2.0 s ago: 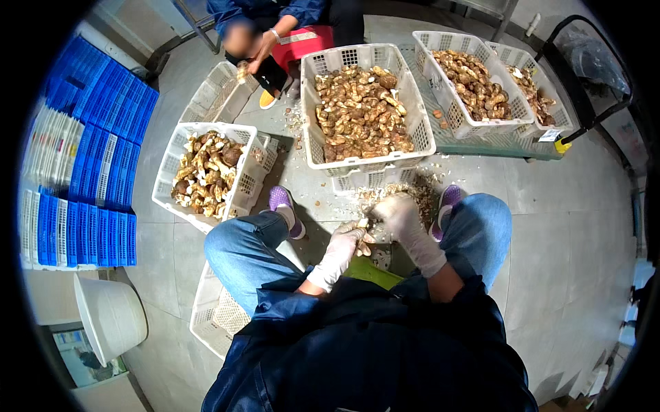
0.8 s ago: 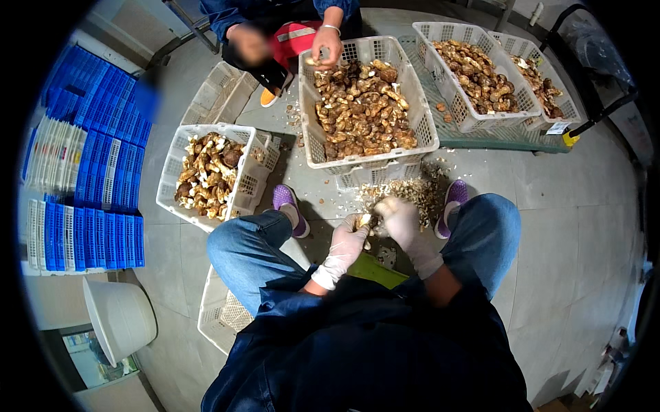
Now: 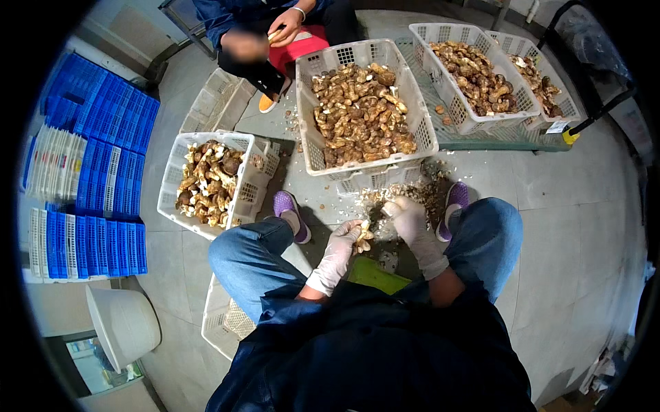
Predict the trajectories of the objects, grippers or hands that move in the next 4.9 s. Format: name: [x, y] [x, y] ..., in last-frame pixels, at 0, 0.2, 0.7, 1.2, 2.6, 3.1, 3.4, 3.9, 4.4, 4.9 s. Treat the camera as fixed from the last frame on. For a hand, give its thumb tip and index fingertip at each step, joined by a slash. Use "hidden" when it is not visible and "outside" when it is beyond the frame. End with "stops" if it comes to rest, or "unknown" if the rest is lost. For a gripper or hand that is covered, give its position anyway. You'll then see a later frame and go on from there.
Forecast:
small paring knife: [383, 211] [387, 212] [380, 214] [375, 218] [428, 144] [384, 183] [400, 194] [402, 205] [367, 206] [379, 203]
stubby brown mushrooms: hidden hidden hidden hidden hidden [367, 195] [366, 221] [369, 232] [351, 225] [355, 222]
left hand: [359, 227]/[366, 224] [357, 226]/[366, 225] [354, 227]/[365, 231] [357, 225]/[364, 225] [368, 140]/[351, 134] [371, 201]/[372, 190] [377, 230]/[374, 218] [363, 228]/[371, 225] [341, 213]/[352, 213] [360, 230]/[364, 222]
right hand: [386, 210]/[386, 214] [384, 212]/[388, 214] [376, 215]/[382, 216] [390, 207]/[387, 208] [434, 142]/[438, 143] [391, 178]/[392, 178] [393, 197]/[394, 200] [389, 206]/[390, 208] [367, 207]/[369, 209] [377, 212]/[377, 211]

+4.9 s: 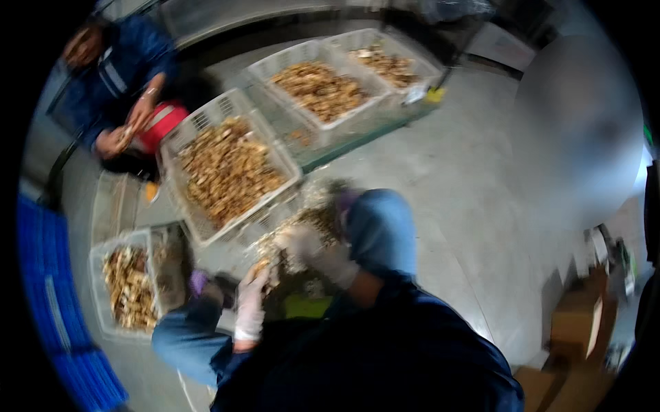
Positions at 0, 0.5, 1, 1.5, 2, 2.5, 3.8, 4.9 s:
small paring knife: [273, 244] [282, 236] [283, 236] [285, 239] hidden hidden [277, 230] [270, 249]
stubby brown mushrooms: [259, 270] [263, 270] [266, 280] [263, 272] [213, 270] hidden hidden hidden
left hand: [265, 275]/[268, 266] [276, 269]/[269, 259] [261, 270]/[265, 262] [269, 268]/[266, 263] [206, 264]/[211, 261] [190, 199]/[194, 196] [276, 264]/[274, 253] [275, 262]/[273, 251]
right hand: [277, 252]/[277, 250] [285, 237]/[290, 239] [278, 237]/[286, 242] [280, 237]/[288, 242] [291, 228]/[294, 235] [281, 196]/[289, 198] [276, 236]/[276, 238] [275, 240]/[279, 239]

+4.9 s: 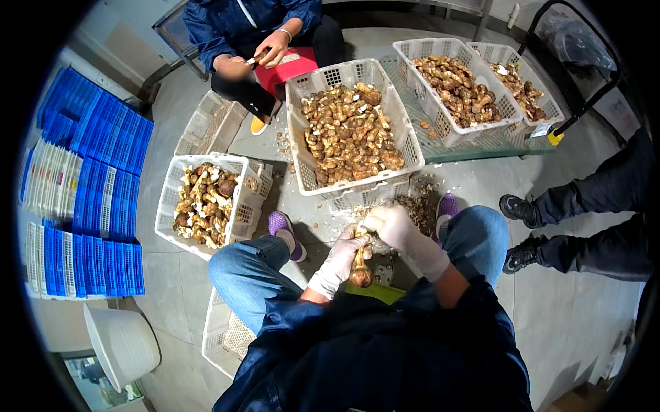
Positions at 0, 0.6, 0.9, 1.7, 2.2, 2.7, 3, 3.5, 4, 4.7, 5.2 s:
small paring knife: [365, 225] [387, 212] [370, 224] [386, 215] [382, 213] [370, 211] [374, 207] [380, 199] [374, 206] [364, 216] [360, 221]
long-stemmed brown mushroom: [360, 260] [358, 258] [358, 254] [360, 257] [356, 260] [349, 253] [287, 224] hidden hidden hidden hidden
round-capped brown mushroom: hidden hidden hidden hidden hidden hidden hidden hidden [345, 136] [359, 229] [356, 250]
left hand: [365, 238]/[366, 228] [361, 235]/[367, 229] [359, 236]/[365, 228] [365, 243]/[373, 237] [357, 239]/[367, 235] [351, 236]/[362, 232] [272, 205]/[280, 200] [230, 172]/[238, 169] [355, 139]/[340, 134] [363, 228]/[361, 214] [352, 234]/[360, 230]
right hand: [373, 218]/[377, 218] [385, 211]/[386, 215] [376, 220]/[381, 220] [380, 216]/[383, 219] [386, 213]/[385, 215] [379, 213]/[380, 214] [401, 202]/[404, 206] [387, 199]/[392, 200] [397, 205]/[398, 200] [374, 211]/[377, 209] [369, 217]/[371, 221]

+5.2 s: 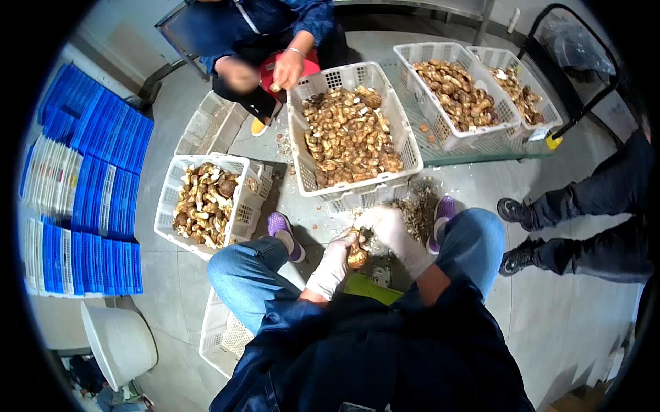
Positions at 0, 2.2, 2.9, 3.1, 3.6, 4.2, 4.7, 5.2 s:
small paring knife: [360, 222] hidden [381, 212] [376, 216] [422, 158] [407, 166] [368, 214] [365, 227]
round-capped brown mushroom: [356, 250] [332, 233] hidden hidden hidden hidden hidden hidden
slender tan mushrooms: hidden hidden hidden hidden hidden [321, 138] [361, 227] [362, 240]
left hand: [352, 234]/[360, 231] [319, 222]/[330, 218] [375, 214]/[381, 219] [376, 221]/[378, 230] [372, 158]/[366, 159] [327, 131]/[332, 130] [363, 227]/[367, 218] [365, 242]/[369, 237]
right hand: [370, 219]/[372, 223] [385, 213]/[384, 213] [385, 209]/[388, 225] [382, 213]/[381, 223] [427, 156]/[424, 160] [415, 152]/[411, 153] [373, 212]/[375, 211] [373, 217]/[377, 221]

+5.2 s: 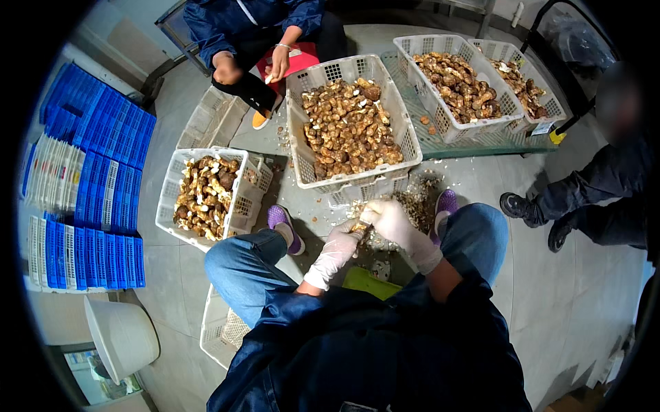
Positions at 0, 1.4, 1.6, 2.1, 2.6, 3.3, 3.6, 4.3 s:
small paring knife: [361, 218] [376, 204] [373, 207] [379, 201] [377, 196] hidden hidden [382, 164]
left hand: [361, 233]/[366, 228] [360, 223]/[367, 224] [358, 225]/[367, 225] [360, 222]/[368, 219] [348, 219]/[357, 212] [187, 195]/[196, 186] [313, 155]/[306, 155] [360, 171]/[362, 168]
right hand: [369, 208]/[374, 212] [379, 197]/[378, 198] [376, 202]/[377, 204] [380, 193]/[385, 196] [379, 191]/[380, 194] [381, 174]/[380, 177] [386, 162]/[390, 163] [391, 162]/[392, 164]

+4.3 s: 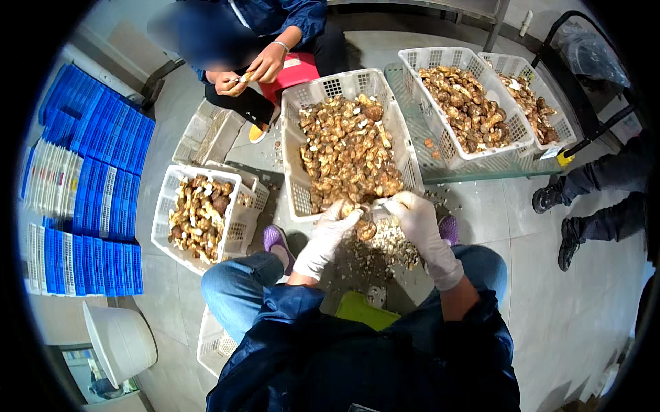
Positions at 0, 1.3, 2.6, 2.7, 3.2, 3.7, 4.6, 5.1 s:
small paring knife: [379, 205] [383, 239] [364, 253] [352, 261] [370, 248] [371, 240] [360, 252] [365, 244]
thick brown-capped mushroom: [360, 222] [352, 261] [347, 270] [346, 267] [343, 282] [343, 281] [348, 276] [344, 275]
left hand: [356, 210]/[359, 205] [354, 270]/[353, 257] [354, 273]/[353, 263] [353, 271]/[354, 263] [347, 267]/[354, 263] [345, 267]/[354, 259] [352, 268]/[358, 263] [342, 261]/[352, 253]
right hand: [389, 205]/[391, 204] [381, 241]/[382, 238] [364, 253]/[369, 255] [358, 256]/[363, 258] [367, 245]/[372, 248] [376, 239]/[379, 242] [368, 246]/[368, 248] [369, 244]/[370, 246]

